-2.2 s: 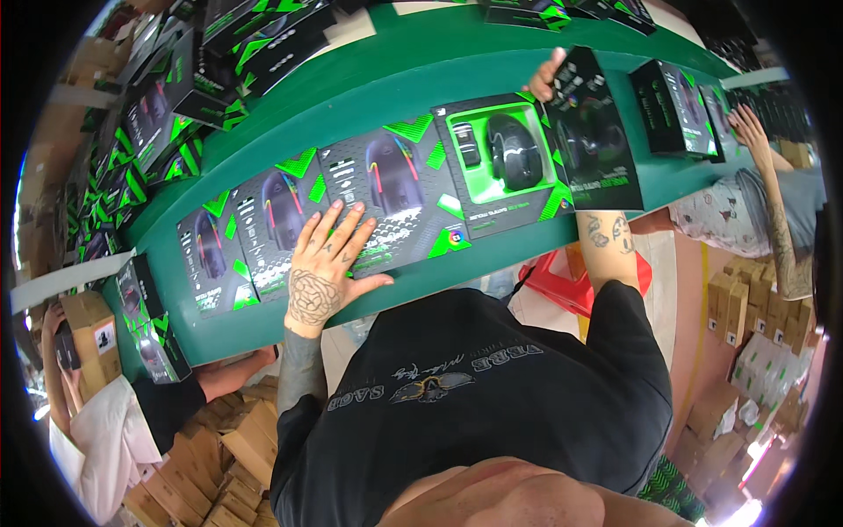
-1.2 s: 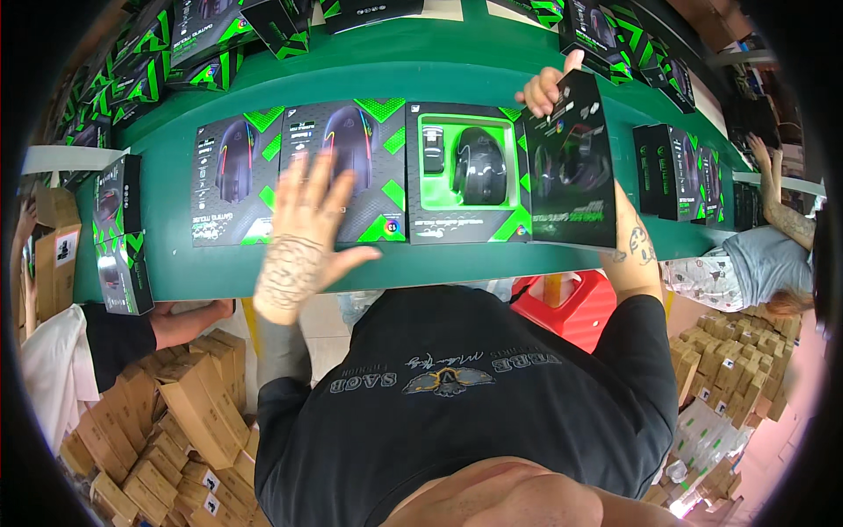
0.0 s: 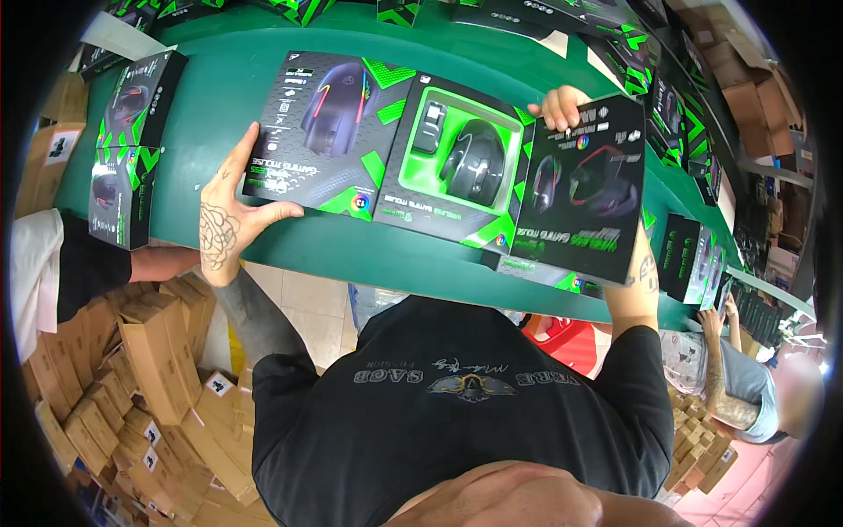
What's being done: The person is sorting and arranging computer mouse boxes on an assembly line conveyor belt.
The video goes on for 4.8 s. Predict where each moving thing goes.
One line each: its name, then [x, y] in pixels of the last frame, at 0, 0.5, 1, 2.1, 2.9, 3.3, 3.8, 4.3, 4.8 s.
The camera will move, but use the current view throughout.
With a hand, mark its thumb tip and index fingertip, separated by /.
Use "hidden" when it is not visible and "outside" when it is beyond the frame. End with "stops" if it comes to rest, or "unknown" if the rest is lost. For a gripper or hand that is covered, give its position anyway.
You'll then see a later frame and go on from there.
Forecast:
black and green mouse box: [329, 132] [329, 132] [334, 119] [330, 113] outside outside outside hidden hidden
black and green mouse box: [454, 161] [456, 170] [456, 170] [453, 159] outside outside hidden hidden hidden
black and green mouse box: [543, 270] [543, 270] [543, 270] [548, 211] [624, 25] [624, 25] hidden hidden hidden
black and green mouse box: [617, 250] [617, 250] [617, 250] [615, 242] [671, 77] [671, 77] hidden hidden hidden
black and green mouse box: hidden hidden hidden [692, 256] [692, 256] [692, 256] [692, 256] [591, 188] [568, 183]
black and green mouse box: hidden hidden hidden [709, 267] [709, 267] [709, 267] [709, 267] [650, 217] [627, 216]
black and green mouse box: hidden hidden hidden hidden [734, 289] [734, 289] [734, 289] [691, 246] [677, 242]
black and green mouse box: hidden hidden hidden hidden hidden [743, 297] [743, 297] [714, 267] [705, 256]
left hand: [303, 214]/[254, 124] [335, 207]/[291, 119] [323, 194]/[270, 123] [285, 153]/[280, 108] outside/[220, 15] outside outside [236, 49]/[201, 43] [546, 175]/[539, 128]
right hand: [574, 125]/[573, 119] [570, 156]/[583, 116] [630, 213]/[648, 189] [627, 264]/[633, 249] [669, 245]/[675, 238] [604, 254]/[616, 247] [647, 314]/[652, 316] [713, 302]/[704, 298] [711, 283]/[708, 276]

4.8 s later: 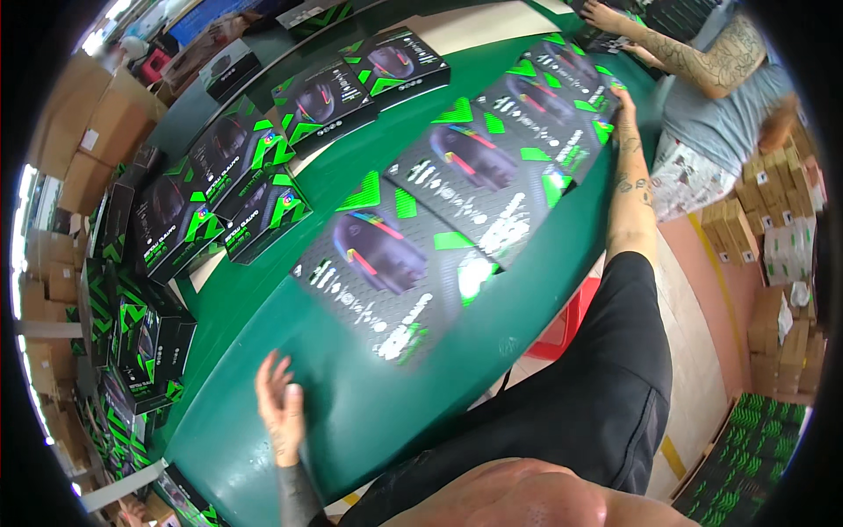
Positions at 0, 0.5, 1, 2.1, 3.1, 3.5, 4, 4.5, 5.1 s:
black and green mouse box: [389, 263] [222, 440] [208, 476] [208, 476] [208, 476] [217, 462] [209, 495] [218, 456] [106, 366]
black and green mouse box: [477, 178] [280, 397] [248, 468] [248, 468] [252, 441] [260, 439] [267, 425] [274, 411] [135, 306]
black and green mouse box: [540, 116] [369, 322] [331, 384] [332, 394] [316, 463] [316, 463] [316, 463] [355, 359] [235, 142]
black and green mouse box: [576, 76] [446, 292] [394, 378] [394, 378] [394, 378] [394, 378] [394, 378] [443, 290] [320, 73]
left hand: [294, 395]/[267, 361] [235, 468]/[221, 446] [224, 487]/[196, 484] [392, 502]/[351, 471] [257, 494]/[211, 497] [247, 500]/[199, 489] [273, 499]/[248, 499] [221, 477]/[197, 451] [104, 432]/[88, 424]
right hand: [612, 87]/[603, 85] [529, 248]/[536, 226] [408, 265]/[396, 216] [320, 293]/[322, 285] [227, 345]/[238, 331] [255, 357]/[223, 356] [325, 254]/[289, 222] [521, 250]/[507, 225] [426, 111]/[428, 89]

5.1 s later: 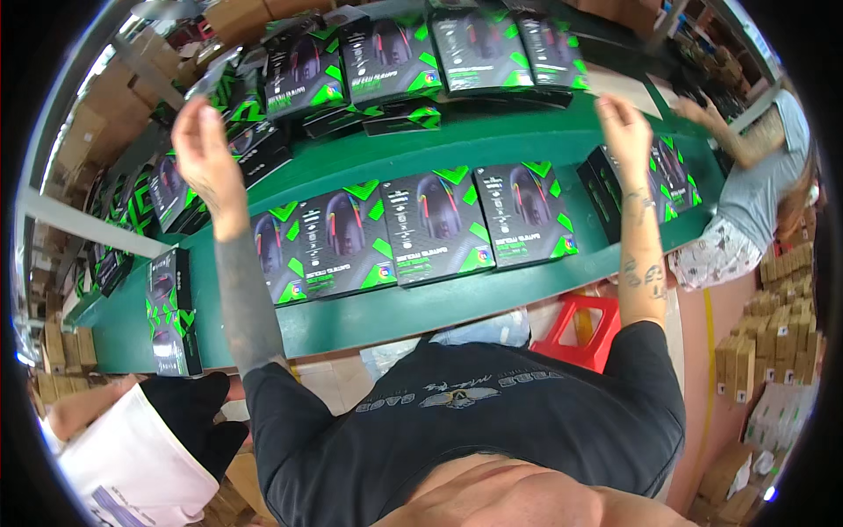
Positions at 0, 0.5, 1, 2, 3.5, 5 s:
black and green mouse box: [437, 224] [437, 224] [438, 224] [419, 226] stops
left hand: [229, 110]/[209, 99] [431, 286]/[431, 224] [501, 289]/[458, 213] [359, 276]/[319, 260] [256, 283]/[211, 278] [264, 92]/[248, 73]
right hand: [597, 105]/[600, 97] [583, 125]/[570, 145] [517, 142]/[515, 135] [380, 175]/[357, 164] [580, 183]/[581, 160] [656, 128]/[663, 119]

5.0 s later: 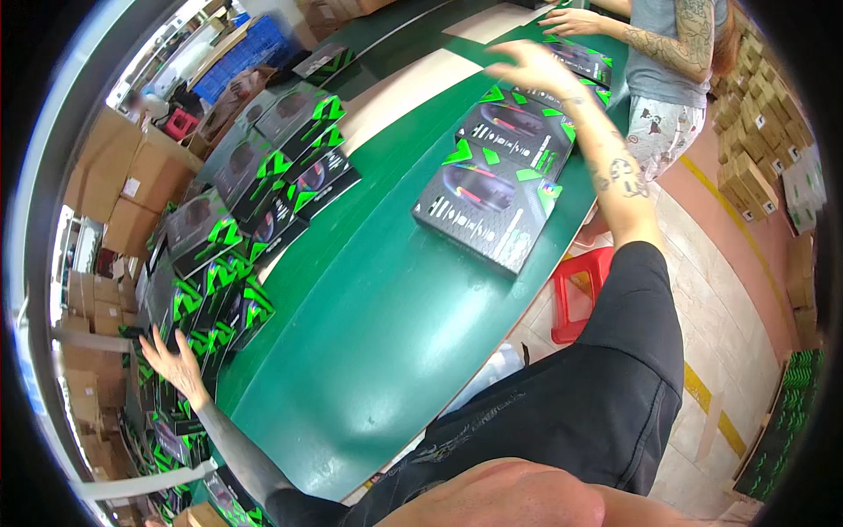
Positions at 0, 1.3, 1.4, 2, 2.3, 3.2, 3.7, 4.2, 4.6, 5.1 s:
black and green mouse box: [485, 204] [299, 419] [285, 432] [283, 444] [283, 444] [283, 444] [283, 444] [283, 444] [283, 444] [286, 437]
black and green mouse box: [516, 136] [344, 344] [327, 372] [322, 390] [322, 390] [322, 390] [322, 390] [309, 408] [310, 412] [299, 443]
black and green mouse box: [540, 99] [429, 274] [413, 305] [408, 328] [408, 328] [405, 329] [408, 331] [386, 363] stops
black and green mouse box: [576, 63] [483, 205] [467, 238] [482, 242] [483, 240] [461, 294] stops
left hand: [175, 332]/[153, 326] [300, 452]/[292, 439] [285, 468]/[284, 462] [287, 470]/[246, 454] [423, 429]/[373, 382] [428, 404]/[366, 368] [361, 440]/[307, 417] [362, 446]/[336, 455] [324, 479]/[266, 469] [311, 469]/[260, 464]
right hand: [500, 73]/[502, 55] [548, 191]/[550, 172] [542, 227]/[546, 203] [441, 205]/[435, 184] [473, 120]/[461, 133] [362, 297]/[364, 266] [346, 177]/[379, 211] [260, 316]/[282, 309] [282, 285]/[297, 279] [350, 221]/[336, 207]

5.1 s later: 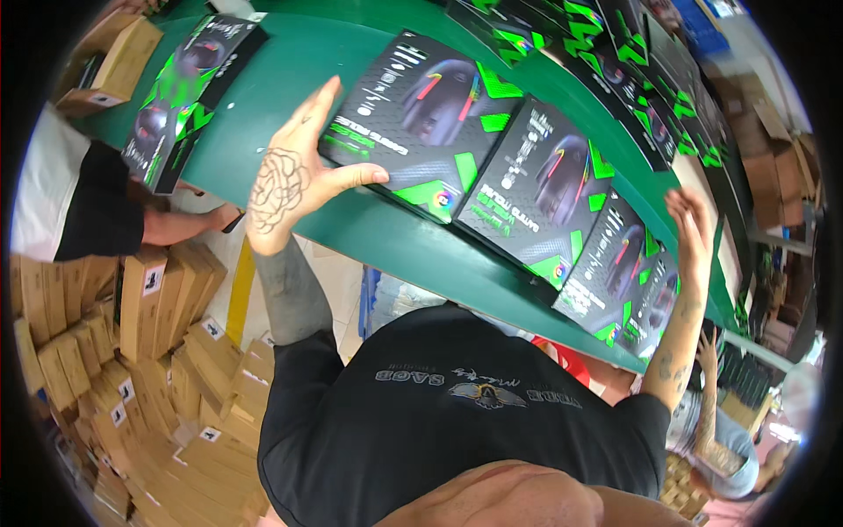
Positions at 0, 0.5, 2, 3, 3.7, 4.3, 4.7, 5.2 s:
black and green mouse box: [421, 121] [414, 114] [755, 198] hidden hidden hidden hidden hidden
black and green mouse box: hidden hidden [565, 243] [565, 243] [577, 247] [563, 281] stops
black and green mouse box: hidden hidden [644, 305] [628, 287] [621, 295] [615, 303] stops
left hand: [384, 172]/[346, 82] [482, 225]/[493, 167] [735, 83]/[721, 35] [491, 280]/[532, 218] [528, 306]/[576, 244] [453, 226]/[440, 146] [462, 242]/[448, 148] [351, 142]/[308, 112]
right hand: [685, 214]/[681, 188] [683, 298]/[694, 294] [751, 358]/[751, 356] [678, 272]/[672, 257] [642, 233]/[639, 233] [584, 192]/[592, 157] [531, 132]/[535, 121] [608, 111]/[586, 149]

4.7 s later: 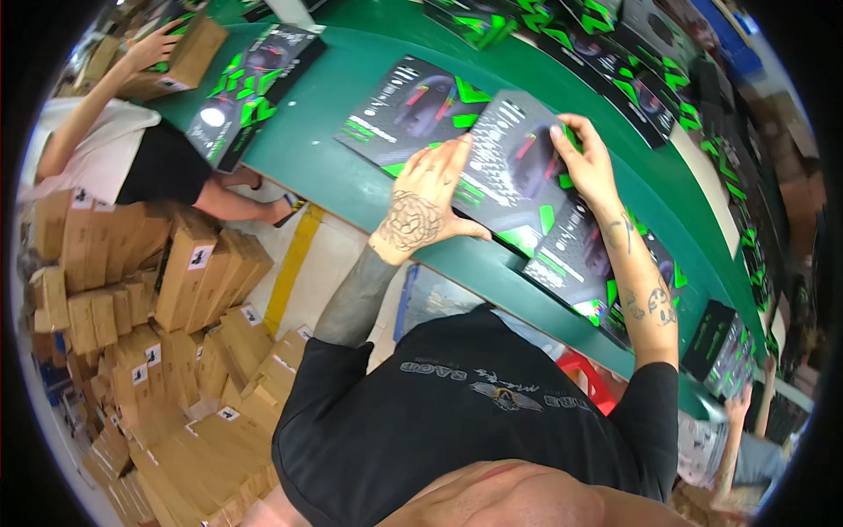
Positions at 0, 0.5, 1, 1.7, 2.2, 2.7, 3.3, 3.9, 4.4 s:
black and green mouse box: [408, 116] [408, 116] [425, 131] [423, 140] [417, 135] [469, 33] [618, 79] hidden hidden
black and green mouse box: [511, 169] [509, 177] [515, 179] [515, 183] [514, 185] [657, 159] hidden hidden hidden
black and green mouse box: [580, 261] [580, 261] [580, 261] [580, 261] [594, 244] [735, 283] hidden hidden hidden
black and green mouse box: [639, 296] [639, 296] [639, 296] [639, 296] [648, 292] [747, 332] hidden hidden hidden
black and green mouse box: hidden hidden hidden hidden [711, 342] [711, 342] [711, 342] [636, 294] [634, 246]
black and green mouse box: hidden hidden hidden hidden hidden hidden [723, 361] [681, 313] [671, 275]
black and green mouse box: hidden hidden hidden hidden hidden hidden [735, 382] [713, 350] [708, 327]
left hand: [488, 230]/[473, 143] [392, 139]/[355, 111] [388, 136]/[357, 121] [542, 249]/[560, 230] [385, 133]/[364, 94] [440, 37]/[435, 10] [590, 74]/[578, 40] [514, 104]/[502, 76] [568, 235]/[562, 187]
right hand: [553, 132]/[559, 123] [623, 109]/[607, 148] [605, 128]/[585, 133] [689, 292]/[693, 292] [658, 319]/[666, 311] [728, 344]/[739, 334] [723, 405]/[720, 404] [718, 427]/[714, 419] [711, 388]/[711, 380]

